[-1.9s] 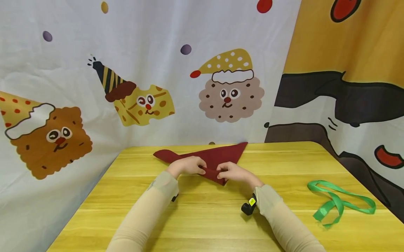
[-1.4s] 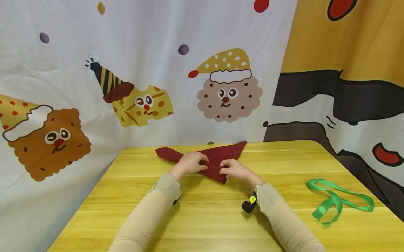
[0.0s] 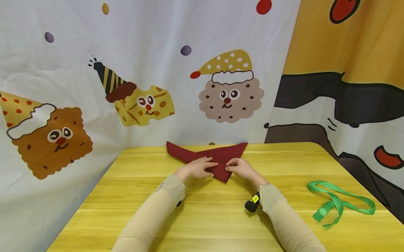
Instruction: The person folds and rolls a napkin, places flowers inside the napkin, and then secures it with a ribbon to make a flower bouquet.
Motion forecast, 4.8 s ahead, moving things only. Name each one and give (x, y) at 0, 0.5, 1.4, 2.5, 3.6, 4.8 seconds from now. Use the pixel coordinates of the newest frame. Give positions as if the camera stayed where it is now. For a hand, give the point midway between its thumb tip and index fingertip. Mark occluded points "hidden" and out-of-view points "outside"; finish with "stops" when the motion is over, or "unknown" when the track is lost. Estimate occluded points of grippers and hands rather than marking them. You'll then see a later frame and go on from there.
dark red cloth napkin: (208, 157) (210, 157) (209, 158) (205, 162) (202, 165) (206, 165)
left hand: (217, 170) (217, 170) (213, 171) (205, 178) (201, 180) (207, 166)
right hand: (227, 168) (226, 165) (221, 180) (216, 184) (214, 182) (223, 171)

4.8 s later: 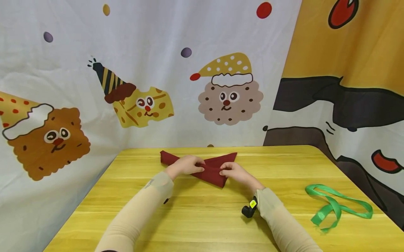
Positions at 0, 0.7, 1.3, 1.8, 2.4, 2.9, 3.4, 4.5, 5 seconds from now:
right hand: (221, 173) (223, 170) (223, 172) (223, 172) (223, 172) (219, 174) (220, 180) stops

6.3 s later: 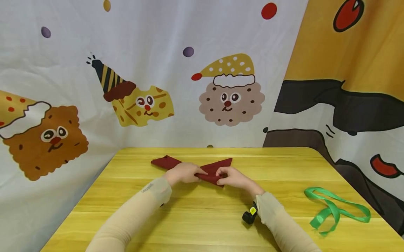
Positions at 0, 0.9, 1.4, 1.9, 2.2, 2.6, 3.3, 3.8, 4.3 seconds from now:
left hand: (205, 179) (204, 171) (208, 164) (211, 170) stops
right hand: (218, 182) (219, 174) (221, 170) (222, 168) (223, 168) (221, 168) (222, 173) (222, 176) (222, 179)

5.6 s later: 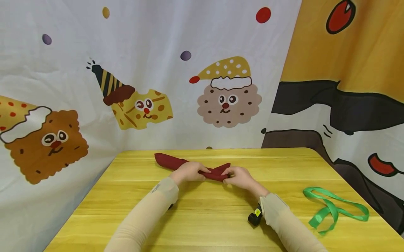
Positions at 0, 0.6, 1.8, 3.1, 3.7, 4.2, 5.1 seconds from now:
dark red cloth napkin: (193, 168) (193, 169) (195, 168) (196, 168) (196, 168) (196, 169) (199, 175)
left hand: (209, 177) (209, 178) (213, 168) (216, 177) (215, 176) (215, 178) (214, 187)
right hand: (223, 180) (224, 182) (227, 169) (225, 172) (225, 172) (224, 173) (225, 187)

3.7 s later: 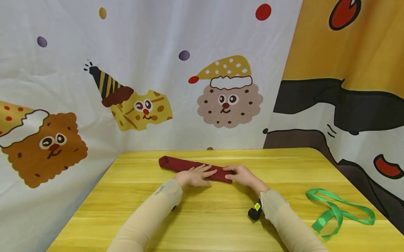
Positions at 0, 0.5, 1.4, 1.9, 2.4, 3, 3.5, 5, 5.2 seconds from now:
dark red cloth napkin: (196, 169) (196, 170) (198, 177) (200, 181) (204, 183) (208, 186) (209, 189) (210, 192) (210, 192)
left hand: (215, 178) (215, 180) (214, 189) (213, 194) (213, 197) (212, 201) (210, 205) stops
right hand: (225, 173) (225, 175) (225, 189) (226, 196) (227, 201) (225, 209) (222, 215) (220, 222) (220, 222)

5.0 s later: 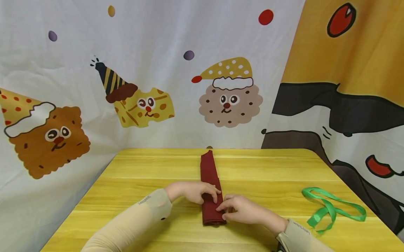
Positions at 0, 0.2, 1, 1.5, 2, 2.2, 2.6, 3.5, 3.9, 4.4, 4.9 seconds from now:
green satin ribbon: (331, 208) (331, 208) (331, 208) (331, 208) (331, 208) (331, 208) (331, 208) (331, 208) (332, 206) (329, 206) (315, 202)
left hand: (208, 202) (209, 201) (210, 201) (211, 201) (211, 200) (219, 192) (245, 177) (275, 165) (284, 174) (290, 179) (291, 179)
right hand: (221, 216) (221, 216) (215, 223) (216, 219) (217, 214) (230, 202) (260, 182) (311, 182) (310, 193) (306, 193) (293, 186)

